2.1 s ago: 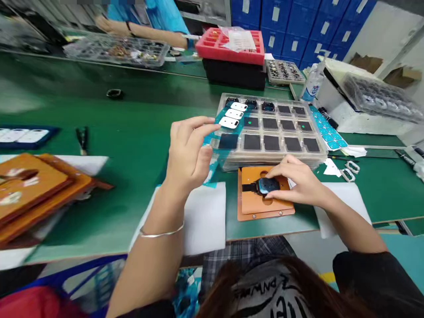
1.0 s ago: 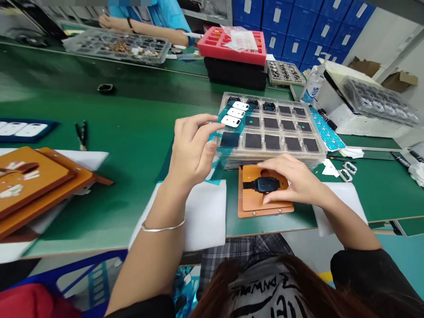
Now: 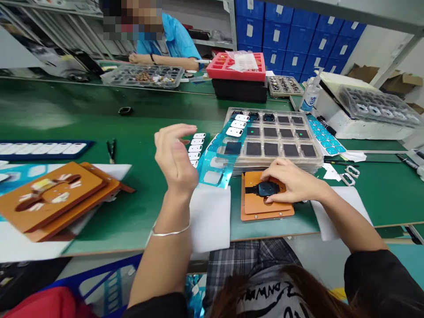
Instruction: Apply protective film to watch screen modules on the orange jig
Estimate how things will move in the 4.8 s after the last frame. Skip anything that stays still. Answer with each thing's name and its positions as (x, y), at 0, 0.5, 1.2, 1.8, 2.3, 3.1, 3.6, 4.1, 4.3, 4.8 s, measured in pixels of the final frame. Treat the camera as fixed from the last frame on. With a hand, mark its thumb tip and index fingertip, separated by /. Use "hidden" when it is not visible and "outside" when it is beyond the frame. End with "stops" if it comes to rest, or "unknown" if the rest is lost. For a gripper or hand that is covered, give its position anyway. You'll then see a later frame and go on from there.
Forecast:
black watch screen module: (268, 188) (263, 176) (256, 182) (246, 166) (248, 167) (262, 179) (266, 177) (272, 181) stops
white-backed film sticker: hidden (263, 185) (262, 194) (302, 177) hidden hidden hidden hidden hidden hidden
left hand: (176, 143)/(197, 131) (269, 207)/(261, 168) (270, 221)/(267, 173) (256, 202)/(248, 166) (240, 188)/(237, 172) (261, 214)/(263, 173) (263, 216)/(268, 172) (260, 207)/(282, 176) stops
right hand: (265, 200)/(262, 182) (273, 182)/(261, 178) (265, 193)/(261, 189) (303, 174)/(308, 172) (292, 170)/(282, 169) (272, 222)/(254, 200) (283, 205)/(263, 183) (279, 189)/(274, 191) (277, 190)/(275, 193) (274, 193)/(278, 194)

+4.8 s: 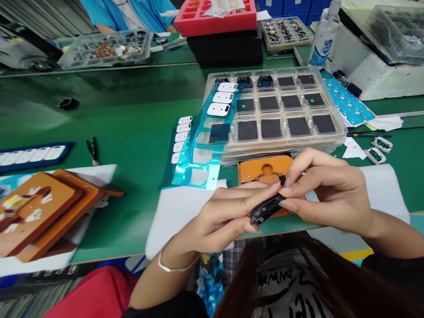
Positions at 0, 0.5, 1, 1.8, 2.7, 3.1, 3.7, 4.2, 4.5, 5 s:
blue film sheet with white stickers: (209, 136) (209, 136) (209, 136) (209, 136) (209, 136) (203, 150) (234, 176) (237, 189) (257, 197) (249, 170)
black watch screen module: (268, 208) (270, 208) (271, 213) (128, 145) (38, 121) stops
white-backed film sticker: (218, 110) (218, 110) (218, 110) (218, 110) (218, 110) (211, 134) (236, 188) (263, 226) (270, 220) (291, 169)
white-backed film sticker: (223, 98) (223, 98) (223, 98) (223, 98) (223, 98) (208, 113) (240, 148) (247, 154) (250, 156) (254, 160)
left hand: (262, 233)/(292, 185) (269, 229)/(295, 185) (267, 236)/(277, 180) (144, 138)/(132, 137) (169, 116)/(191, 130) (218, 157)/(210, 162) (250, 184)/(251, 180) (265, 209)/(259, 204) (264, 205)/(265, 207) (237, 196)/(243, 183)
right hand: (279, 203)/(284, 205) (272, 207)/(292, 207) (275, 210)/(283, 205) (283, 196)/(279, 201) (266, 214)/(266, 215) (264, 173)/(252, 156) (266, 182)/(257, 166) (265, 205)/(241, 184) (257, 206)/(250, 180) (295, 154)/(285, 140)

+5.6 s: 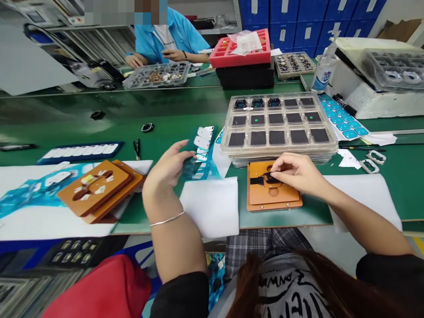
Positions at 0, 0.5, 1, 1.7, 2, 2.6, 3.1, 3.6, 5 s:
blue film sheet with white stickers: (200, 155) (204, 175) stops
black watch screen module: (274, 102) (274, 102) (274, 102) (274, 102) (275, 104) (281, 175) (283, 166) (273, 177) (267, 181)
white-backed film sticker: (201, 142) (204, 150) stops
left hand: (196, 154)/(194, 142) (197, 153)/(191, 155) (208, 143)/(210, 143) (275, 204)/(278, 191) (271, 208)/(274, 188) (272, 213)/(275, 188) (272, 217)/(273, 189) (262, 189)/(255, 182) (210, 158)/(221, 174)
right hand: (273, 174)/(274, 176) (271, 175)/(273, 178) (270, 176)/(268, 178) (279, 115)/(274, 105) (272, 114)/(269, 103) (287, 174)/(280, 173) (278, 174)/(284, 168) (277, 186)/(271, 170) (260, 206)/(243, 164)

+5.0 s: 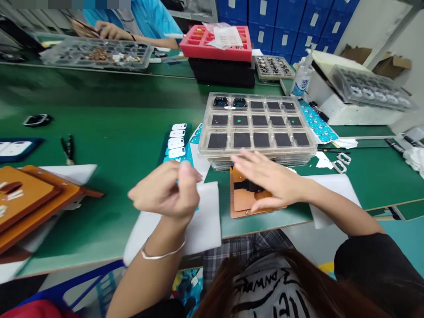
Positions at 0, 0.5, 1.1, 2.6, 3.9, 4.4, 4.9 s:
black watch screen module: (255, 185) (258, 184) (261, 183) (251, 201) (251, 185) (244, 183) (255, 187)
white-backed film sticker: hidden hidden hidden (255, 202) (264, 195) (288, 177) hidden
left hand: (190, 164)/(203, 180) (178, 148)/(194, 170) (235, 178)/(235, 182) (256, 235)/(263, 185) (253, 218)/(250, 176) (238, 222)/(235, 184) (239, 202)/(266, 179)
right hand: (248, 212)/(228, 168) (232, 221)/(202, 188) (258, 196)/(255, 180) (253, 198)/(255, 195) (270, 194)/(268, 201) (290, 171)/(288, 177) (270, 178)/(265, 175)

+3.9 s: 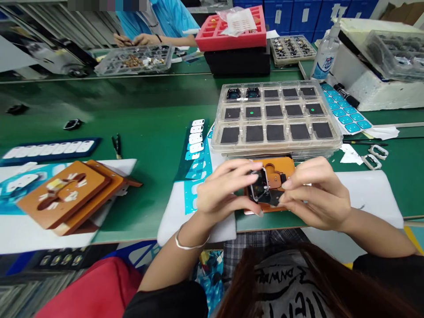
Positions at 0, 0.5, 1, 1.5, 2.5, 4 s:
black watch screen module: (260, 185) (251, 183) (263, 187) (260, 189) (262, 190) (168, 153)
white-backed film sticker: (275, 197) (305, 173) hidden hidden hidden hidden
left hand: (263, 219)/(259, 176) (246, 224)/(242, 183) (247, 203)/(278, 179) (253, 209)/(272, 174) (259, 221)/(278, 181) (164, 160)/(167, 154)
right hand: (282, 196)/(280, 204) (308, 167)/(305, 173) (283, 177)/(277, 173) (278, 187)/(267, 183) (272, 192)/(272, 186) (273, 192)/(263, 190)

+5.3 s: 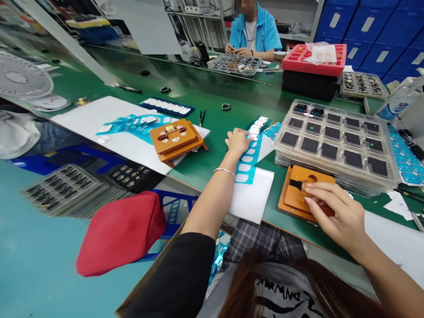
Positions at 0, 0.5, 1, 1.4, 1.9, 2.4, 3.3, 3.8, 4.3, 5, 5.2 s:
blue film sheet with white stickers: (248, 160) (248, 159) (249, 148) (329, 160) (324, 179) (321, 169) (249, 163) (250, 167) stops
white-backed film sticker: (252, 137) (252, 137) (249, 125) (323, 163) (328, 185) (337, 176) (309, 187) (306, 189) (311, 191) stops
left hand: (254, 138)/(251, 135) (259, 142)/(247, 136) (257, 133)/(240, 112) (315, 172)/(312, 172) (315, 186)/(321, 190) (303, 170)/(313, 169) (249, 142)/(243, 131) (252, 139)/(246, 134) (279, 140)/(282, 134) (287, 153)/(285, 146) (288, 154)/(282, 148)
right hand: (311, 198)/(304, 193) (310, 199)/(302, 194) (314, 199)/(308, 196) (308, 199)/(316, 174) (319, 190)/(329, 172) (344, 176)/(347, 164) (316, 182)/(310, 182) (312, 184)/(308, 188) (346, 147)/(340, 146) (311, 127)/(312, 118) (311, 123)/(313, 118)

